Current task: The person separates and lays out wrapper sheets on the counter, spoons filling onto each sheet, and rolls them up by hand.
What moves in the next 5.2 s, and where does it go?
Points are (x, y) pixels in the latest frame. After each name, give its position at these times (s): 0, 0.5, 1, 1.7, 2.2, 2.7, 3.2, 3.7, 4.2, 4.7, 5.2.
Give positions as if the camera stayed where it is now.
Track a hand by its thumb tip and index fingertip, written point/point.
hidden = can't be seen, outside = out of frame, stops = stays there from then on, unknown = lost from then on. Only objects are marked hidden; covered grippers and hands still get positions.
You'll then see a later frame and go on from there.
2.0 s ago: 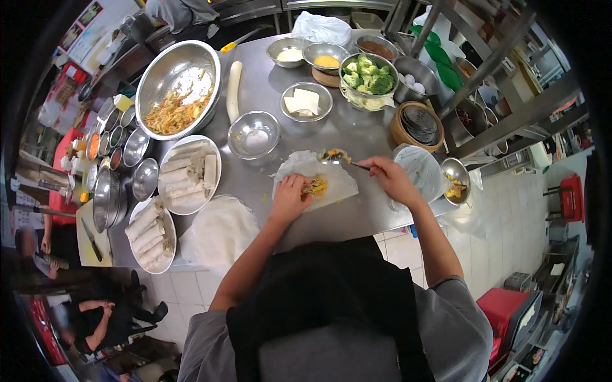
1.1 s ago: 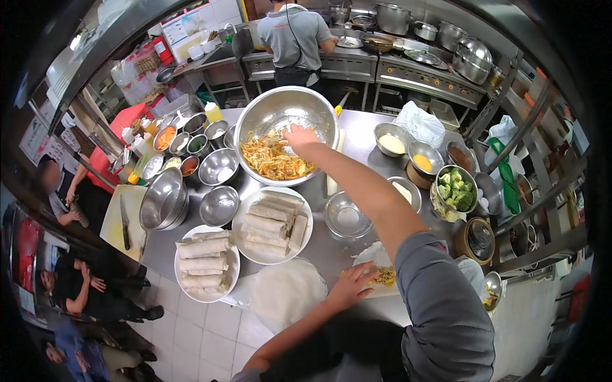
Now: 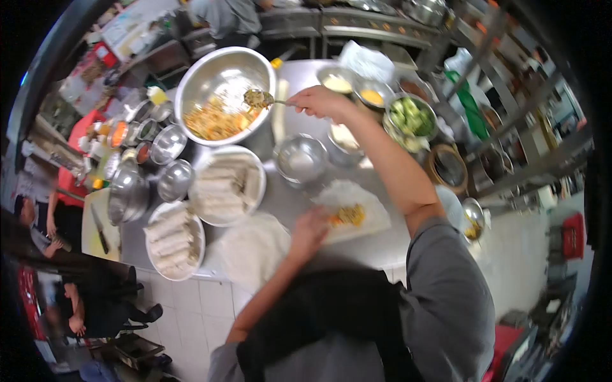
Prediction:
metal spoon: (270, 100) (376, 210) (371, 179) (249, 153) stops
left hand: (326, 231)/(328, 218) (347, 216)/(346, 206) (349, 221)/(349, 214) (341, 219)/(342, 213) (352, 227)/(352, 210) (339, 230)/(341, 215) (329, 228)/(329, 220) (340, 231)/(344, 210) (338, 226)/(341, 212) (334, 227)/(331, 220) (347, 228)/(348, 211)
right hand: (292, 103)/(289, 107) (394, 216)/(389, 211) (389, 187)/(382, 181) (325, 157)/(326, 157) (356, 228)/(353, 210) (362, 219)/(360, 214) (365, 225)/(365, 213) (364, 230)/(358, 206) (361, 227)/(357, 211) (365, 221)/(359, 210) (359, 216)/(357, 212)

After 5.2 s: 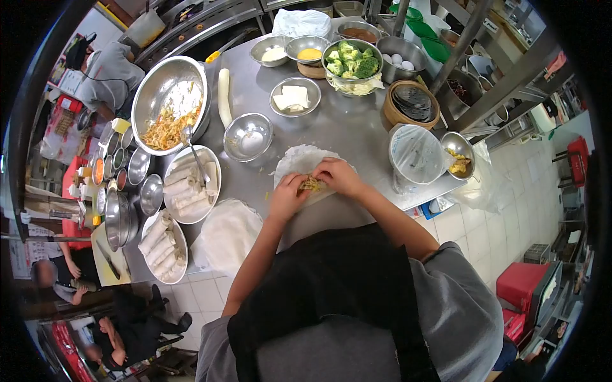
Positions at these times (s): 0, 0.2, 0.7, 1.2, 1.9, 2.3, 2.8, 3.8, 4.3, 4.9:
left hand: (310, 194)/(305, 176) (310, 190)/(307, 177) (313, 189)/(306, 176) (311, 191)/(307, 177) (308, 187)/(304, 179) (305, 199)/(298, 180) (291, 199)/(288, 195) (300, 194)/(293, 177) (311, 194)/(308, 177) (306, 198)/(301, 180)
right hand: (317, 178)/(314, 175) (321, 178)/(319, 175) (322, 187)/(317, 171) (320, 189)/(313, 175) (319, 180)/(317, 175) (330, 182)/(323, 168) (332, 173)/(330, 168) (326, 174)/(323, 162) (323, 190)/(315, 174) (328, 189)/(318, 171)

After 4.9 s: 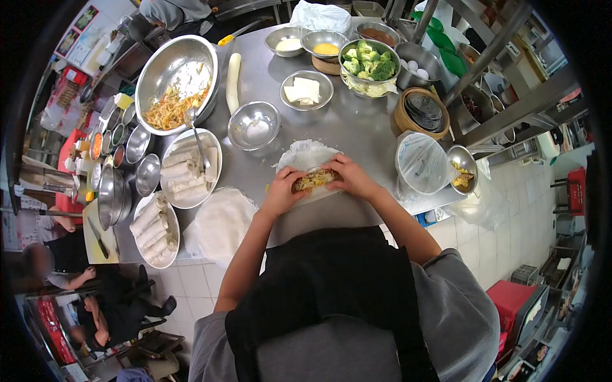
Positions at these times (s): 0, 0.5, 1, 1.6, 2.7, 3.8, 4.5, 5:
portion of shredded vegetable filling: (314, 179) (310, 182) (301, 186) (301, 185) hidden (325, 177) (325, 177) hidden
left hand: (307, 194)/(304, 176) (284, 191)/(275, 183) (290, 203)/(279, 205) (289, 199)/(285, 204) (316, 193)/(309, 190) (315, 192)/(315, 175) (318, 191)/(315, 175) (310, 191)/(309, 169)
right hand: (331, 188)/(322, 168) (326, 186)/(319, 166) (300, 198)/(294, 187) (300, 196)/(291, 180) (312, 188)/(301, 157) (350, 175)/(357, 163) (344, 168)/(343, 161) (320, 187)/(318, 174)

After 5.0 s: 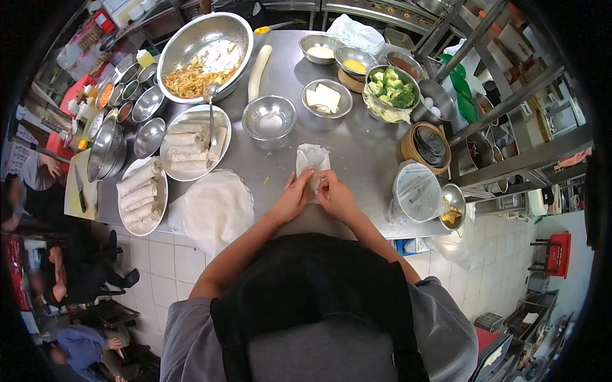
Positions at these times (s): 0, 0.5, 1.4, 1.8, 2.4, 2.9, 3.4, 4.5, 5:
left hand: (308, 193)/(313, 172) (314, 206)/(315, 195) (315, 197)/(312, 190) (313, 207)/(312, 187) (306, 204)/(316, 182) (309, 195)/(315, 183) (308, 178)/(311, 172) (312, 195)/(315, 176) (313, 186)/(316, 173)
right hand: (319, 192)/(321, 178) (323, 195)/(323, 184) (330, 204)/(323, 185) (332, 199)/(322, 186) (329, 195)/(321, 186) (328, 189)/(322, 182) (326, 179)/(326, 176) (323, 177)/(323, 177) (322, 189)/(320, 173)

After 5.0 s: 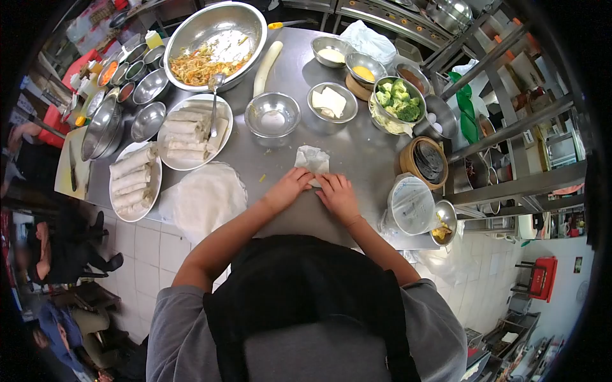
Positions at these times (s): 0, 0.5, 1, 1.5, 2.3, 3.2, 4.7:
left hand: (309, 189)/(313, 176) (304, 189)/(311, 172) (306, 184)/(310, 168) (306, 183)/(311, 167) (305, 182)/(308, 164) (307, 188)/(307, 171) (303, 190)/(305, 178)
right hand: (319, 193)/(318, 176) (320, 185)/(316, 173) (317, 186)/(317, 170) (318, 184)/(319, 163) (317, 183)/(318, 166) (315, 187)/(315, 173) (283, 122)/(274, 124)

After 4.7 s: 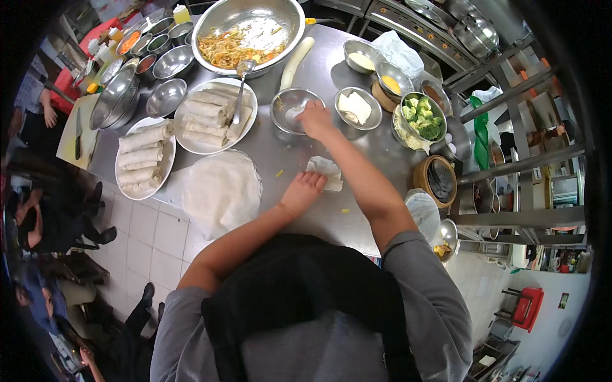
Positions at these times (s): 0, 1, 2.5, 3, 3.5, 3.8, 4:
right hand: (308, 120)/(299, 120) (332, 137)/(312, 134) (322, 121)/(309, 120) (343, 143)/(325, 142) (355, 176)/(330, 173) (336, 164)/(312, 166) (328, 140)/(309, 137)

